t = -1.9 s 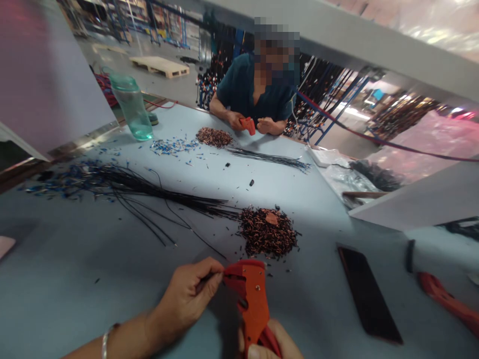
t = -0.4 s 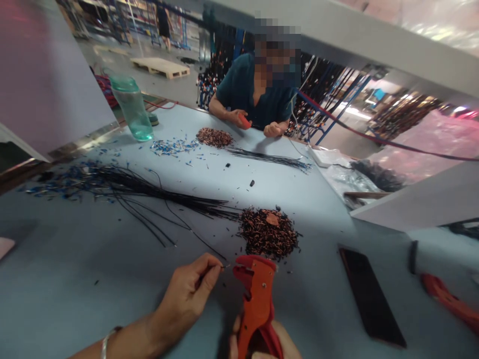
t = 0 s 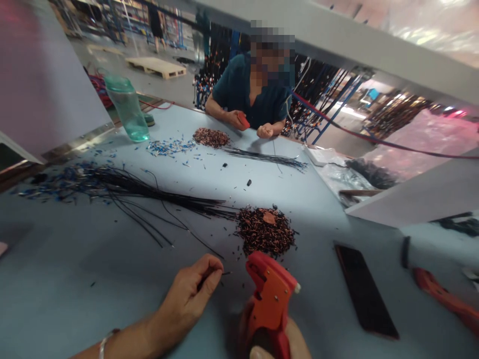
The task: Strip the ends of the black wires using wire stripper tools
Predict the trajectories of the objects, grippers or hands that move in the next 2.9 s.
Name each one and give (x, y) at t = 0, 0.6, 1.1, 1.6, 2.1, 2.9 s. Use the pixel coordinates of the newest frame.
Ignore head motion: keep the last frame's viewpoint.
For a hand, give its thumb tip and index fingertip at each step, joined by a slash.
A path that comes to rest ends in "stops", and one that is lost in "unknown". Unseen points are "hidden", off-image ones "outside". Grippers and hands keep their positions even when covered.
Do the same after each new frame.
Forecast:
orange and red wire stripper: hidden (239, 319) (242, 315) (242, 315) (243, 314) (244, 306)
left hand: (224, 271)/(225, 282) (242, 300)/(231, 297) (245, 311)/(247, 312) (245, 319)/(243, 320) (242, 310)/(242, 324) (240, 304)/(243, 313)

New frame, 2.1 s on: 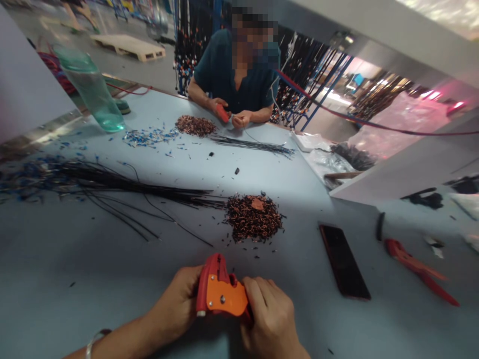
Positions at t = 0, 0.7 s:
left hand: (231, 294)/(231, 307) (228, 289)/(233, 296)

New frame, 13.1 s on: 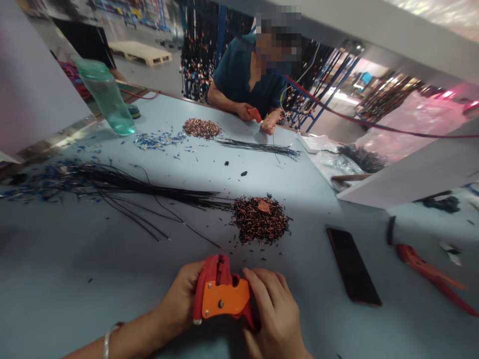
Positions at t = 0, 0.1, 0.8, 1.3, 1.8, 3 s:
orange and red wire stripper: (234, 298) (234, 299) (234, 305) (235, 305) (235, 306) (279, 274)
left hand: (240, 295)/(232, 293) (238, 290)/(231, 293) (238, 297)/(229, 300) (239, 299)/(228, 299) (239, 301)/(230, 302) (220, 262)/(231, 254)
right hand: (250, 308)/(247, 274) (250, 308)/(246, 273) (254, 302)/(246, 285) (255, 300)/(246, 285) (258, 303)/(248, 291) (278, 299)/(261, 272)

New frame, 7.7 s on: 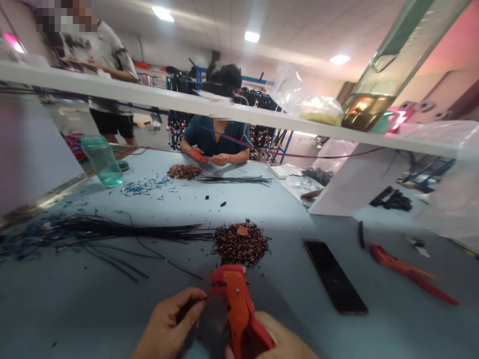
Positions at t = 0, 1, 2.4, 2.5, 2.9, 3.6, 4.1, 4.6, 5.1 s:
orange and red wire stripper: (241, 317) (244, 314) (241, 332) (240, 332) (243, 332) (241, 327) (236, 332) (232, 335) (235, 337)
left hand: (211, 302)/(213, 310) (213, 295)/(212, 296) (210, 297)/(211, 303) (211, 297)/(212, 302) (209, 298)/(212, 301) (210, 298)/(213, 300) (206, 299)/(211, 302) stops
right hand: outside/(231, 333) outside/(235, 328) outside/(234, 358) outside outside outside/(241, 357) outside outside outside

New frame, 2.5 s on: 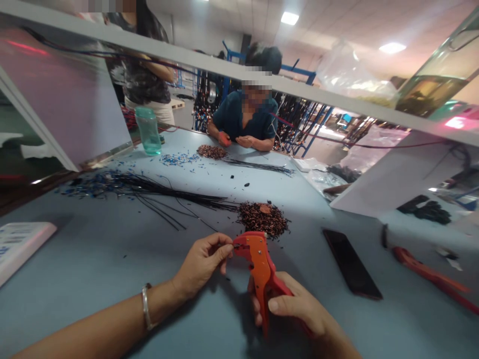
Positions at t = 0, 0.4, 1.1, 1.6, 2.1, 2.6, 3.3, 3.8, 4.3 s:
orange and red wire stripper: (263, 275) (265, 277) (262, 274) (258, 277) (255, 278) (258, 278) (258, 277) (265, 275) (274, 273)
right hand: (273, 310)/(256, 297) (268, 304)/(262, 305) (264, 303)/(259, 297) (256, 301)/(259, 303) (247, 304)/(256, 307) (255, 311)/(256, 304) (252, 302)/(258, 306) (267, 296)/(259, 292) (285, 291)/(268, 287)

